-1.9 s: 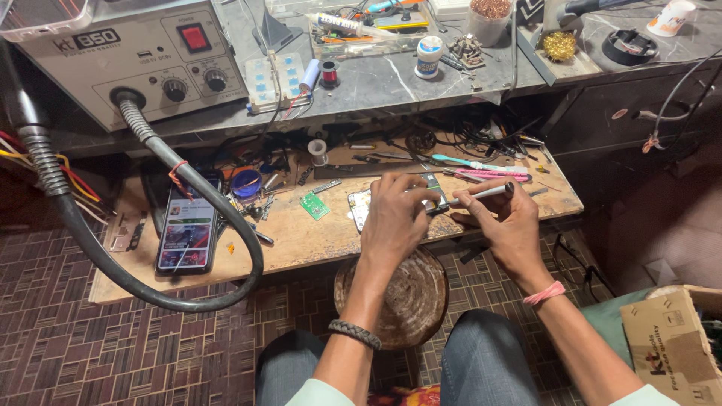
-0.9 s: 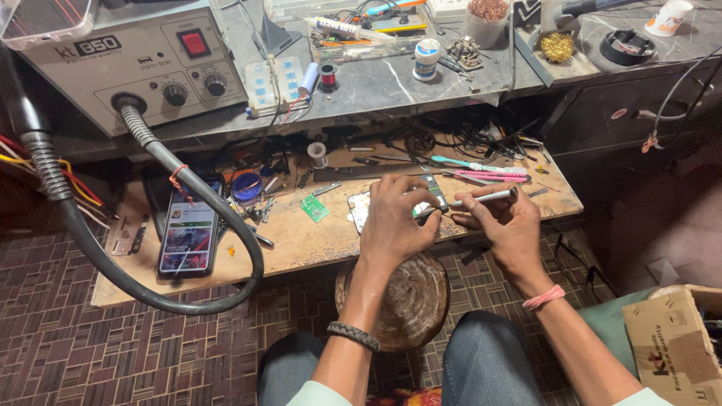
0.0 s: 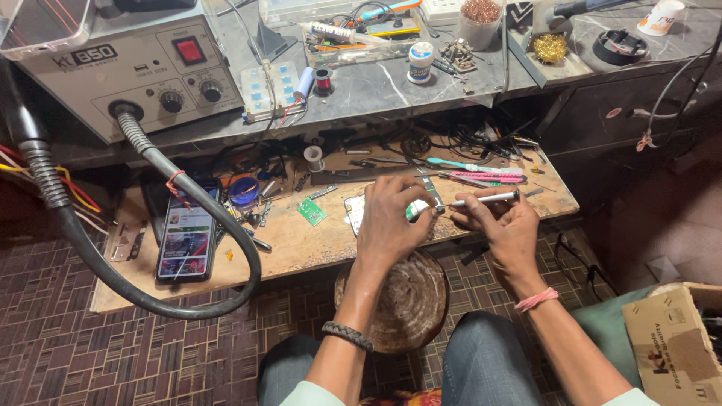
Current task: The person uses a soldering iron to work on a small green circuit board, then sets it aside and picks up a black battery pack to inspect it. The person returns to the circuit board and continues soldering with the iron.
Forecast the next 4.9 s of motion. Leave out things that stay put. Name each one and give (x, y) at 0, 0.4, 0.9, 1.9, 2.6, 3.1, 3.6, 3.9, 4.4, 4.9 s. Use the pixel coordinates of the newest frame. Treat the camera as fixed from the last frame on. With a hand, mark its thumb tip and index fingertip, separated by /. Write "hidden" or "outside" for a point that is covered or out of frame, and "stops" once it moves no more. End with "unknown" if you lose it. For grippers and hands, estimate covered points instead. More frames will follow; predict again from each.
opened smartphone with black and green screen film: (395, 205) (400, 203) (401, 201) (412, 195) stops
white precision screwdriver: (485, 198) (486, 198) (486, 196) (462, 180) (464, 178) (465, 178) (463, 178) (462, 180) (462, 179) (468, 180)
left hand: (430, 210)/(429, 205) (426, 214)/(429, 208) (437, 203)/(432, 198) (412, 167)/(422, 165) (411, 167)/(419, 164) (413, 168)/(420, 165) (412, 169)/(419, 167) (410, 169)/(417, 168) (410, 171)/(418, 167) (389, 169)/(395, 161)
right hand: (470, 199)/(474, 194) (472, 198)/(474, 194) (473, 195)/(473, 193) (456, 179)/(454, 169) (459, 177)/(457, 169) (458, 177)/(456, 168) (455, 177)/(453, 167) (452, 180)/(452, 168) (453, 180)/(453, 167) (463, 177)/(460, 170)

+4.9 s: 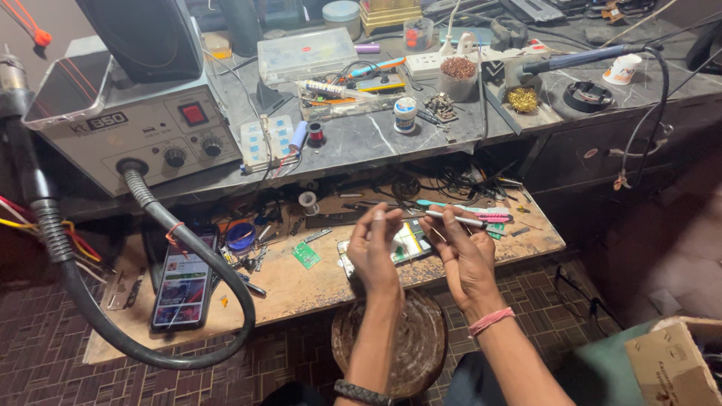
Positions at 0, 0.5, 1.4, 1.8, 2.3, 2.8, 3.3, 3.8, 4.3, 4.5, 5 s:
white precision screwdriver: (455, 219) (454, 218) (455, 200) (417, 220) (411, 227) stops
metal tweezers: hidden hidden hidden hidden hidden hidden (436, 194) (468, 219) (462, 217) (463, 216) (455, 223)
left hand: (379, 210)/(385, 203) (375, 234)/(378, 224) (391, 218)/(384, 219) (396, 222)/(386, 220) (398, 227)/(388, 220) (393, 223)/(387, 222) (388, 218)/(383, 219) stops
right hand: (450, 216)/(447, 209) (459, 212)/(448, 207) (446, 198)/(449, 209) (433, 209)/(435, 203) (458, 224)/(461, 215) (462, 221)/(463, 215) (450, 200)/(449, 193) (457, 222)/(452, 213) (463, 211)/(461, 211) (458, 221)/(457, 214) (423, 220)/(420, 206)

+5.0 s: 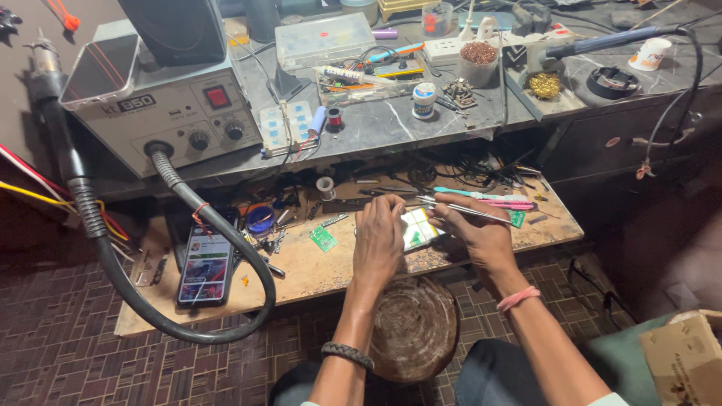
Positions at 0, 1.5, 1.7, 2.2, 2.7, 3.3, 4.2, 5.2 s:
metal tweezers: (472, 211) (474, 212) (475, 212) (474, 212) (472, 211) (472, 209) (474, 229) (472, 229)
left hand: (401, 206)/(398, 205) (413, 215)/(408, 214) (414, 216)/(408, 213) (414, 215)/(409, 215) (416, 217)/(409, 214) (413, 214)/(409, 214) (408, 228)/(414, 226) (409, 229)/(415, 226)
right hand: (440, 207)/(437, 193) (445, 218)/(437, 212) (445, 218)/(439, 212) (447, 218)/(439, 211) (448, 218)/(439, 212) (452, 213)/(444, 209) (447, 234)/(441, 226) (443, 233)/(439, 226)

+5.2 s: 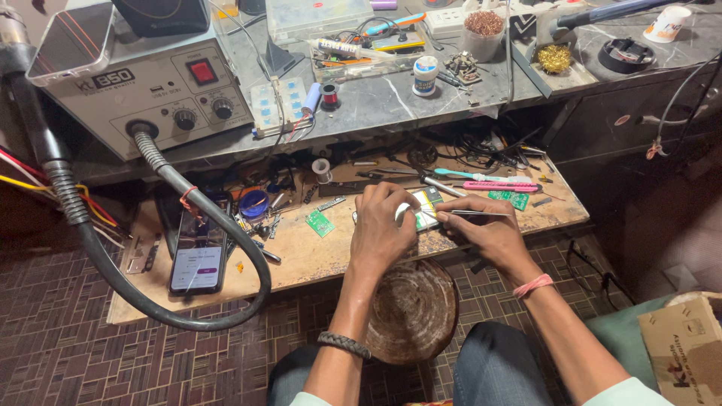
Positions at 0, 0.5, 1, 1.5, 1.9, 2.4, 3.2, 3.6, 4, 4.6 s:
metal tweezers: (473, 213) (493, 203) (498, 208) (490, 209) (489, 209) (488, 207) (532, 205) (576, 207) (524, 203) (477, 173)
left hand: (407, 213)/(414, 210) (414, 213)/(416, 208) (429, 228)/(426, 211) (427, 228)/(426, 212) (427, 229)/(426, 213) (427, 228)/(426, 214) (425, 221)/(417, 212) (411, 213)/(403, 203) (412, 212)/(402, 201) (410, 208)/(395, 199)
right hand: (443, 217)/(438, 210) (459, 208)/(457, 206) (473, 211)/(470, 211) (472, 211)/(467, 209) (468, 210)/(465, 209) (469, 210)/(465, 208) (508, 191)/(500, 192) (548, 189)/(546, 188) (491, 196)/(492, 190) (464, 171)/(471, 152)

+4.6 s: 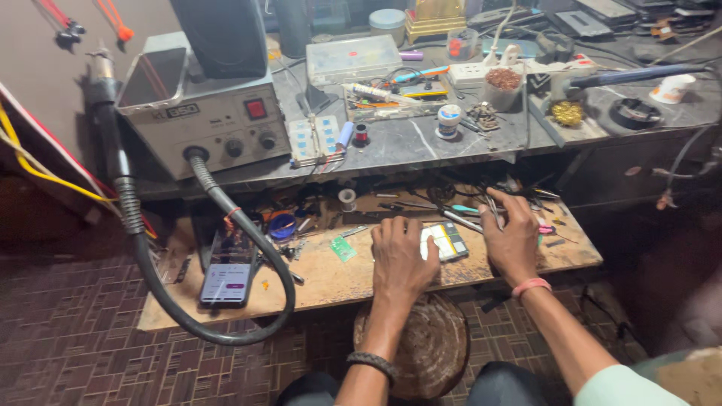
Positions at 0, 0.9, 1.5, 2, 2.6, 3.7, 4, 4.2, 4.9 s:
opened smartphone with black and green screen film: (431, 244) (429, 237) (429, 243) (432, 242) (430, 236) (410, 233) (412, 240) (414, 239) (420, 243)
left hand: (431, 239)/(417, 229) (426, 266)/(402, 224) (428, 237)/(418, 225) (431, 248)/(419, 221) (404, 230)/(395, 222) (392, 223)/(397, 220) (391, 225)/(398, 220) (400, 221)/(403, 217) (425, 219)/(436, 232)
right hand: (483, 209)/(490, 192) (467, 217)/(467, 205) (463, 238)/(464, 233) (460, 246)/(459, 239) (457, 243)/(455, 240) (435, 283)/(413, 248) (435, 245)/(433, 227) (431, 249)/(426, 242) (444, 243)/(430, 208)

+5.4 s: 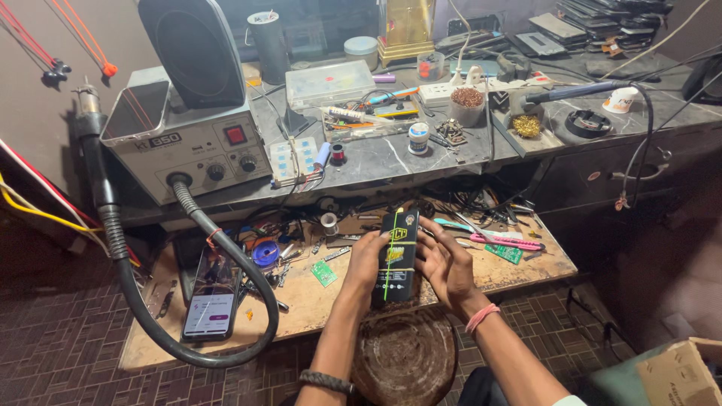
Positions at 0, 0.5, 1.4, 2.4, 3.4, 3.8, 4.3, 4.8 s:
opened smartphone with black and green screen film: (396, 256) (379, 247) (401, 202) (384, 164) (380, 159) stops
left hand: (386, 234)/(399, 238) (363, 234)/(367, 231) (352, 230)/(373, 244) (363, 233)/(374, 246) (367, 234)/(371, 248) (371, 239)/(371, 246) (364, 234)/(374, 253) (349, 271)/(324, 256)
right hand: (440, 229)/(414, 215) (394, 254)/(390, 243) (416, 206)/(409, 203) (394, 168)/(393, 168) (368, 195)/(401, 168) (395, 206)/(425, 180) (465, 230)/(474, 219) (470, 225)/(479, 219)

